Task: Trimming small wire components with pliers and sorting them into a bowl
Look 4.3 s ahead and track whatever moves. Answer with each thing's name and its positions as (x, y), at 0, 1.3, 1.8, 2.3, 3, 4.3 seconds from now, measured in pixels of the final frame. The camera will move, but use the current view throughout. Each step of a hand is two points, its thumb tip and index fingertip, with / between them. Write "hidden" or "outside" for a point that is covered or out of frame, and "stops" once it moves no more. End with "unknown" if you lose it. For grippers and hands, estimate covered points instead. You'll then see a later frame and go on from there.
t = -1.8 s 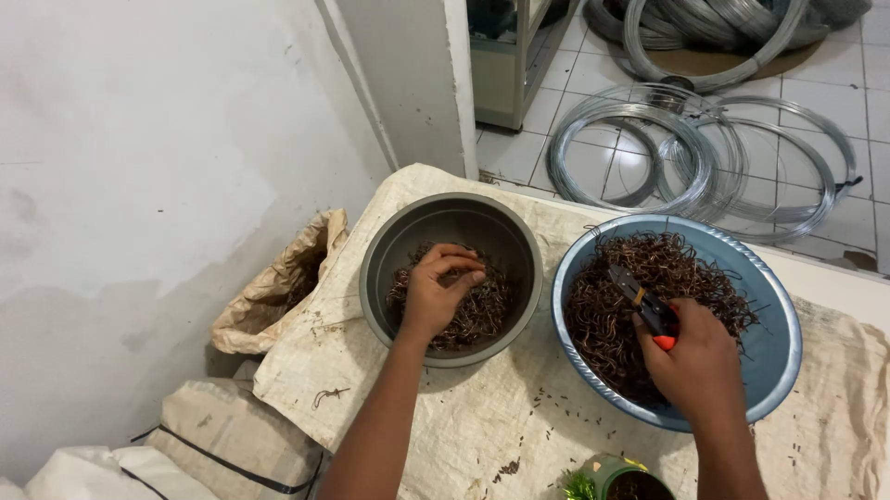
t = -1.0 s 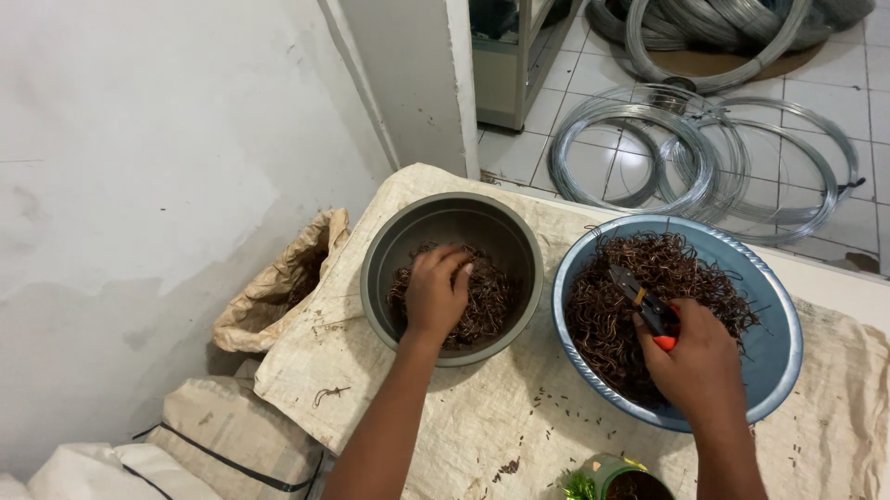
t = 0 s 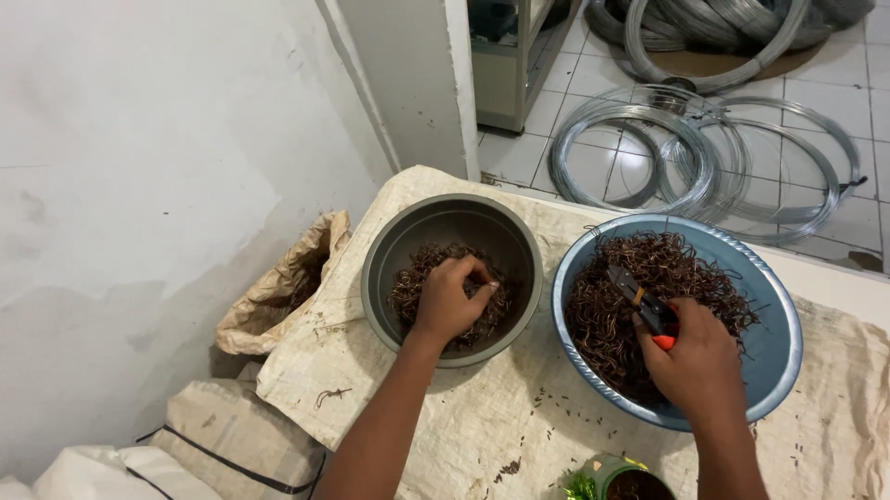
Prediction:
small twisted brown wire piece: hidden (476, 263) (481, 261) (483, 255) (572, 281) (592, 296)
left hand: (490, 289)/(483, 278) (476, 275)/(472, 266) (476, 265)/(480, 258) (481, 263)/(477, 254) (566, 292)/(563, 284) (590, 307)/(589, 292)
right hand: (645, 330)/(671, 311) (645, 328)/(674, 313) (643, 327)/(671, 312) (646, 328)/(674, 312) (630, 329)/(657, 305) (624, 330)/(653, 306)

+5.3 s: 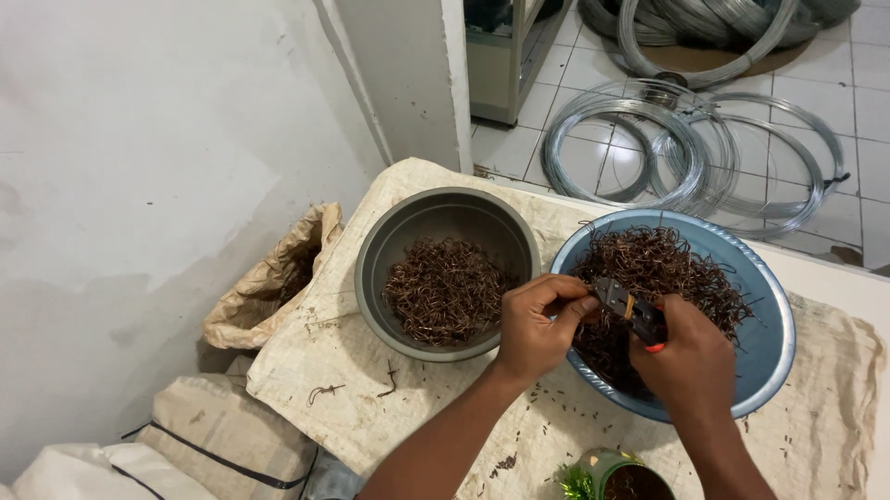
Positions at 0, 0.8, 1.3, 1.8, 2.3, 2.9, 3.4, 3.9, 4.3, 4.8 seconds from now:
black pliers with orange-red handles: (634, 311) (631, 309) (634, 309) (668, 296) (668, 295) (654, 296) stops
small twisted brown wire piece: (594, 293) (591, 290) (594, 289) (611, 293) (626, 293) hidden hidden hidden hidden hidden
left hand: (591, 304)/(589, 298) (587, 300)/(585, 291) (592, 300)/(589, 291) (604, 299)/(601, 289) (631, 305)/(617, 286) (556, 288)/(555, 269) (478, 317)/(490, 289) (495, 297)/(493, 292) (495, 306)/(498, 295) (502, 310)/(503, 295)
right hand: (643, 333)/(657, 329) (645, 329)/(658, 333) (644, 335)/(663, 322) (658, 310)/(689, 299) (656, 310)/(687, 298) (644, 312)/(681, 299) stops

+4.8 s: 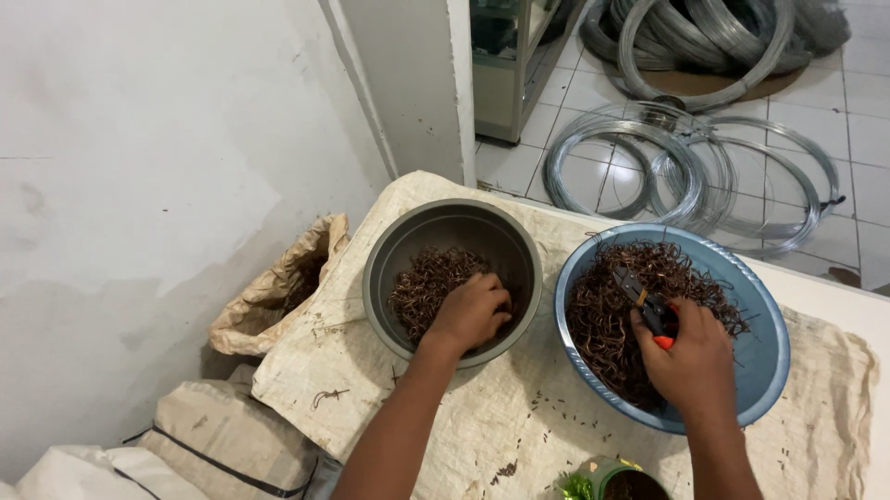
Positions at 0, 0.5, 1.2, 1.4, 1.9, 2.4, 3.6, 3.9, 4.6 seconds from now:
small twisted brown wire piece: hidden hidden hidden hidden (521, 294) (524, 291) (588, 292) (595, 295) (606, 296)
left hand: (503, 317)/(504, 303) (514, 293)/(514, 283) (515, 303)/(523, 289) (518, 306)/(518, 296) (514, 303)/(516, 288) (518, 299)/(519, 288) (582, 303)/(582, 289) (594, 307)/(592, 293) (600, 306)/(598, 293)

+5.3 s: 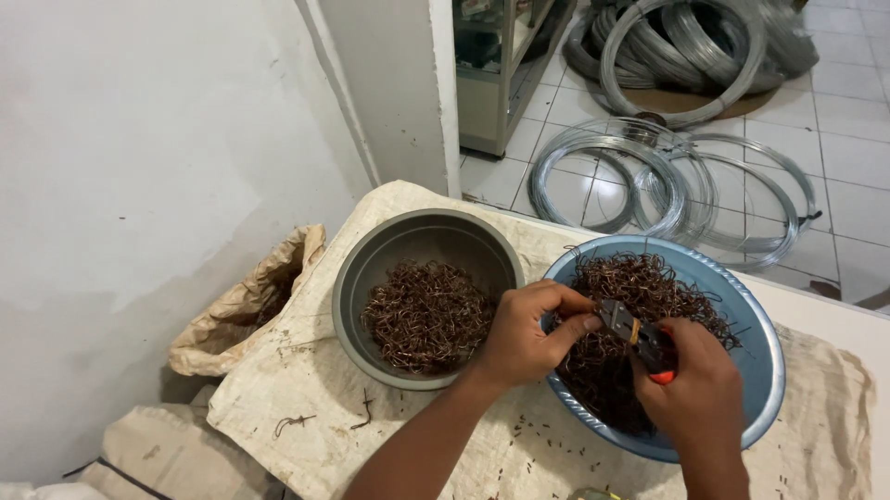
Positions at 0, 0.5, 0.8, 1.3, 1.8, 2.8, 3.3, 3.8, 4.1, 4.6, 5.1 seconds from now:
black pliers with orange-red handles: (641, 337) (638, 333) (638, 331) (637, 334) (633, 334) (631, 335) (629, 335) (630, 334) (630, 335) (632, 333) (653, 319)
right hand: (641, 358)/(662, 332) (641, 356)/(660, 331) (642, 355)/(661, 329) (639, 357)/(661, 329) (636, 359)/(656, 332) (628, 358)/(644, 350) (634, 367)/(646, 360) (637, 365)/(642, 358) (634, 360)/(645, 365) (634, 362)/(646, 356) (638, 337)/(661, 333)

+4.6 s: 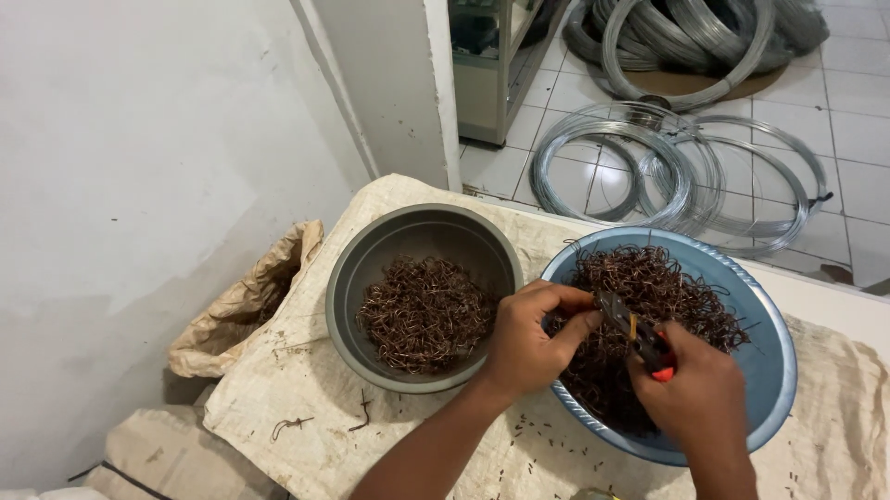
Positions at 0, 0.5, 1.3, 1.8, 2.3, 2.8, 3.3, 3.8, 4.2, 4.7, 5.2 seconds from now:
black pliers with orange-red handles: (637, 333) (659, 319) (648, 320) (642, 320) (639, 322) (638, 321) (636, 323) stops
left hand: (594, 320)/(592, 304) (589, 321)/(592, 311) (590, 322)/(587, 297) (458, 326)/(471, 321) (478, 329)/(475, 332) (480, 324)/(486, 321) (493, 288)/(483, 283) (468, 265)/(460, 259) (466, 269)/(462, 263) (463, 265)/(458, 260) (471, 267)/(467, 258)
right hand: (639, 363)/(652, 357) (643, 338)/(667, 333) (633, 339)/(661, 334) (632, 345)/(657, 336) stops

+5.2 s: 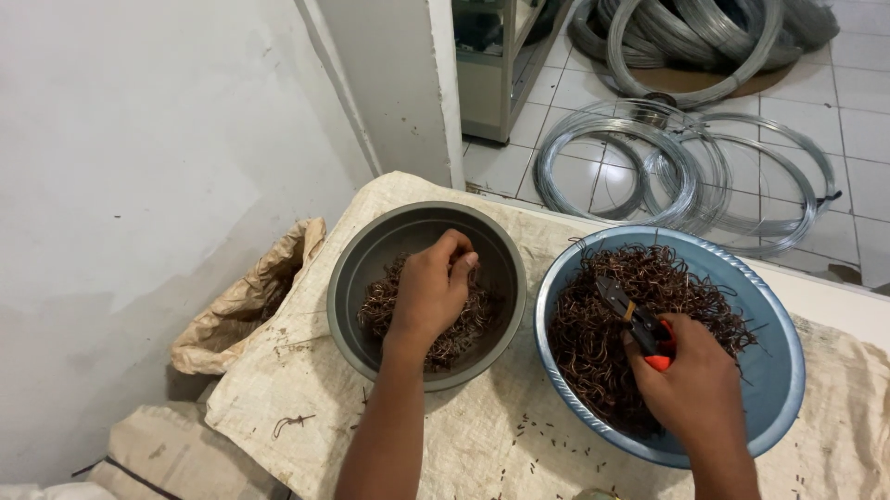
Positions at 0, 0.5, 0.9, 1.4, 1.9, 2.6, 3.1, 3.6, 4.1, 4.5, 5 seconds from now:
small twisted brown wire piece: (473, 253) (476, 249) (482, 254) (489, 256) (490, 260) (488, 261) (489, 254) (471, 260) (484, 257) (496, 259) (479, 278)
left hand: (472, 261)/(468, 253) (471, 257)/(470, 248) (484, 267)/(476, 243) (481, 269)/(491, 248) (483, 269)/(489, 250) (483, 270)/(483, 252) (478, 264)/(488, 244) (466, 273)/(468, 255) (484, 267)/(478, 249) (496, 268)/(484, 253) (477, 288)/(468, 271)

